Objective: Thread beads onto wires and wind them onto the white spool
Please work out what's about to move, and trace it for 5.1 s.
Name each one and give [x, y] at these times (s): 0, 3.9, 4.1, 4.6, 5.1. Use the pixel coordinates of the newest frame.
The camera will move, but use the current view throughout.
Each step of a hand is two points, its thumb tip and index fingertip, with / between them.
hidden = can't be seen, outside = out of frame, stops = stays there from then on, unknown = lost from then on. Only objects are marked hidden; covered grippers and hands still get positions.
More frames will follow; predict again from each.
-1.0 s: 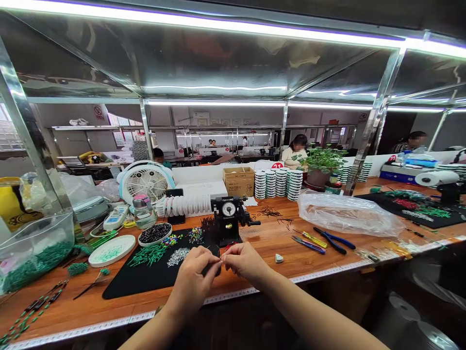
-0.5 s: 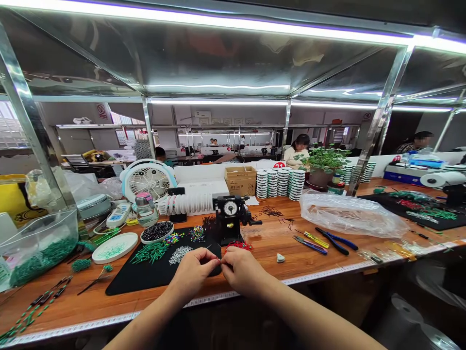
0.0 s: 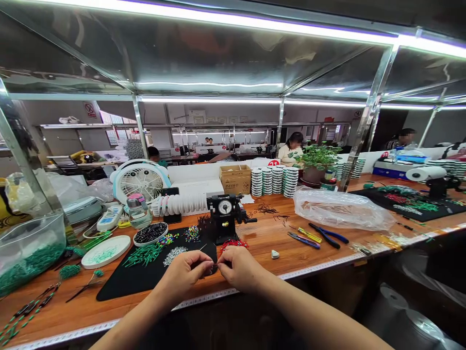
left hand: [213, 263]/[215, 269] [214, 264]/[213, 264] [216, 261]/[218, 272] [218, 265]/[221, 274] [216, 268]/[219, 279]
right hand: [221, 265]/[218, 271] [226, 263]/[222, 267] [229, 274]/[219, 274] [223, 257]/[216, 263] [217, 265]/[212, 271]

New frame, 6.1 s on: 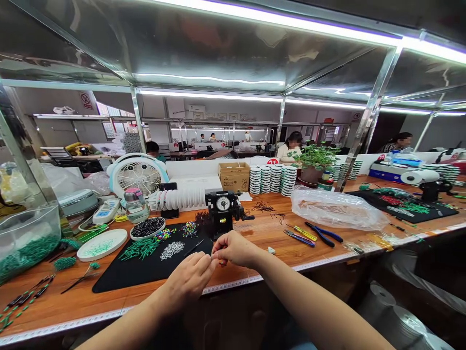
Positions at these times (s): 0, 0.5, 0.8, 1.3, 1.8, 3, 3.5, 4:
dark beaded cord: [215, 259] [212, 266] [215, 265] [220, 259] [221, 257] [217, 308] [215, 309] [196, 295]
left hand: [209, 272]/[222, 263] [212, 269]/[213, 275] [214, 267]/[217, 272] [218, 260]/[221, 263] [219, 261]/[218, 269] [220, 333]/[216, 345] [221, 319]/[220, 341] [202, 282]/[205, 279]
right hand: [215, 257]/[215, 259] [214, 264]/[213, 269] [217, 264]/[218, 268] [226, 245]/[227, 255] [233, 241]/[235, 249] [223, 309]/[222, 313] [214, 295]/[216, 302] [204, 306]/[202, 309]

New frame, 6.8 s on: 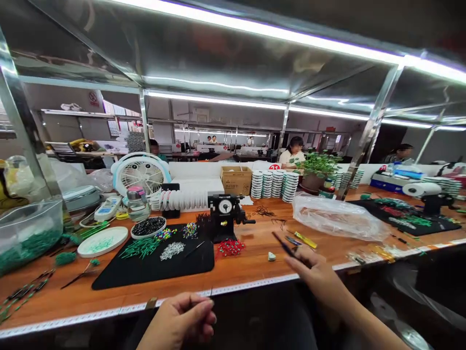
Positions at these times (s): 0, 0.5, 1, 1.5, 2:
dark beaded cord: hidden [209, 303] [211, 303] [200, 315] [197, 307]
blue-handled pliers: [290, 252] [234, 326] [230, 323] [228, 331] [228, 330]
right hand: [288, 260]/[300, 275] [232, 341]/outside [231, 341]/outside [228, 347]/outside [227, 344]/outside

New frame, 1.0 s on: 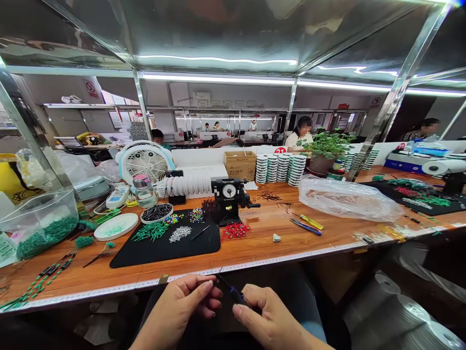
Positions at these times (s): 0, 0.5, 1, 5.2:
dark beaded cord: [217, 277] [207, 287] [205, 281] [237, 261]
blue-handled pliers: [235, 294] [234, 300] [234, 300] [336, 221]
blue and red thread snips: [307, 227] [307, 227] [307, 227] [252, 256]
left hand: [215, 281]/[219, 284] [209, 278]/[209, 263] [208, 279]/[210, 273] [237, 270]/[235, 281]
right hand: [237, 309]/[254, 321] [234, 314]/[253, 327] [233, 311]/[253, 329] [253, 262]/[247, 279]

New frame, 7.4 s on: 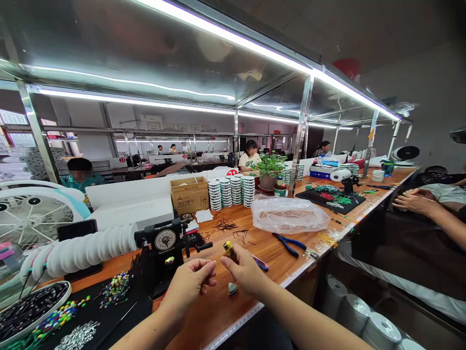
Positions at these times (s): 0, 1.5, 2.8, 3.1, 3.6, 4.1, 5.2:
dark beaded cord: [216, 262] [228, 243] [229, 245] [229, 245] [228, 245] [212, 269] outside
yellow lighter: [230, 252] [236, 252] [235, 255] [235, 255] [235, 254] [263, 243] [264, 279]
left hand: [219, 258]/[217, 269] [230, 243]/[227, 246] [232, 245]/[230, 249] [232, 246]/[231, 250] [231, 243]/[228, 248] [212, 267]/[210, 271] outside
right hand: [222, 258]/[225, 261] [235, 240]/[229, 257] [235, 243]/[230, 258] [235, 243]/[230, 260] [237, 239]/[229, 259] [266, 244]/[265, 246] outside

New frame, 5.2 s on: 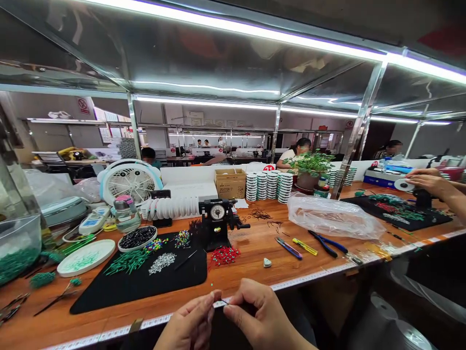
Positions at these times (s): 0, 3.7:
right hand: [228, 309]/[232, 318] [226, 294]/[219, 303]

